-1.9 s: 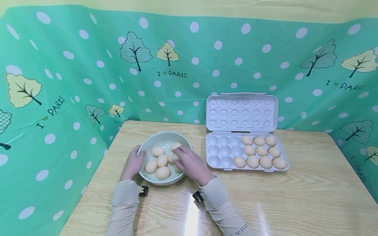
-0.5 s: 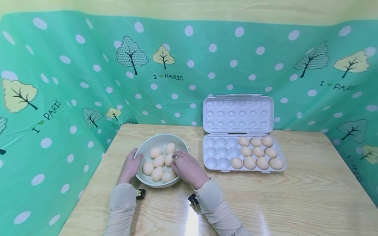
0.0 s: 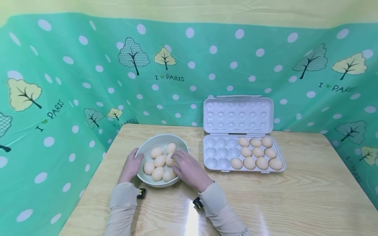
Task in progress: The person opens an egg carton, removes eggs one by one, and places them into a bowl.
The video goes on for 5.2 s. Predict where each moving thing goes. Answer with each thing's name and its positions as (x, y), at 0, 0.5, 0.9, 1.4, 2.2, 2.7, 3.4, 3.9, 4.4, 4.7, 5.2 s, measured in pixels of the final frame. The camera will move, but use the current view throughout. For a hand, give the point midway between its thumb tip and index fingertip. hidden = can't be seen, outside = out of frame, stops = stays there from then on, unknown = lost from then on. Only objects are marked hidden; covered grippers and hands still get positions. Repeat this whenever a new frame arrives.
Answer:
right hand: (169, 163) (180, 158) (188, 157) (198, 158) (216, 157) (222, 157) (226, 158) (229, 161) stops

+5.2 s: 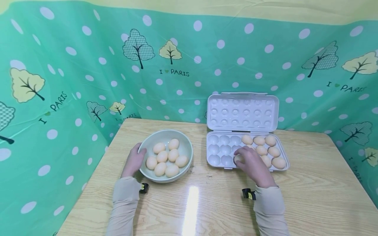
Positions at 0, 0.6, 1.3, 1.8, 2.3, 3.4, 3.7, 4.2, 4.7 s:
light brown egg: (239, 159) (239, 160) (240, 160) (240, 158) (236, 154) (223, 153) (220, 153) (214, 153) (207, 152)
right hand: (235, 159) (235, 161) (238, 159) (238, 156) (232, 153) (219, 152) (215, 152) (210, 153) (202, 152)

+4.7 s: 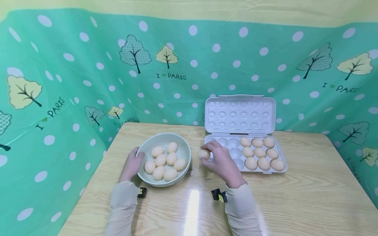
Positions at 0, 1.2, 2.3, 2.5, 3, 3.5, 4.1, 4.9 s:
light brown egg: (204, 155) (184, 156) (172, 159) (172, 159) (170, 161) (168, 163) stops
right hand: (200, 155) (179, 156) (168, 159) (167, 160) (165, 162) (164, 164) stops

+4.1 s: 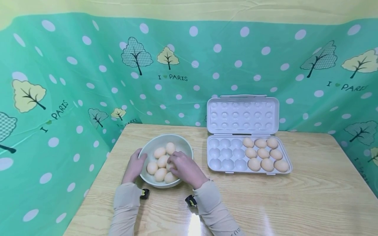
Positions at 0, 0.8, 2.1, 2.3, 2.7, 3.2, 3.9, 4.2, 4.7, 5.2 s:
right hand: (166, 167) (167, 167) (188, 158) (192, 155) (201, 149) (212, 145) (230, 139) (237, 138) (241, 139) (243, 140)

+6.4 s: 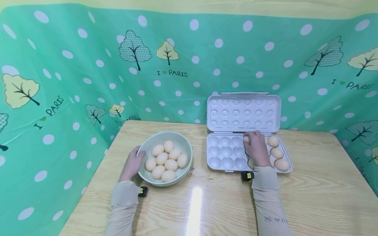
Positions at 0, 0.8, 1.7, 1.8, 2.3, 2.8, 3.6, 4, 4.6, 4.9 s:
light brown egg: (247, 140) (248, 139) (249, 137) (248, 137) (241, 134) (230, 136) (207, 140) (200, 142) (186, 146) (181, 147)
right hand: (244, 139) (243, 139) (245, 136) (244, 136) (237, 134) (225, 136) (202, 141) (194, 143) (180, 147) (174, 149)

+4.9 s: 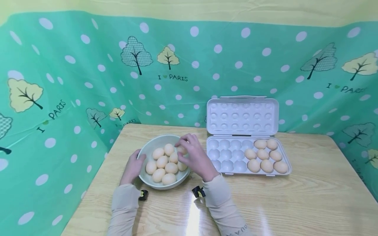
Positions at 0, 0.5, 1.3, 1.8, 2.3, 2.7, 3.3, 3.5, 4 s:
light brown egg: (182, 149) (175, 153) (171, 158) (171, 159) stops
right hand: (175, 151) (168, 155) (164, 160) (165, 162) (165, 161) (166, 159) (167, 160) (166, 160) (171, 159)

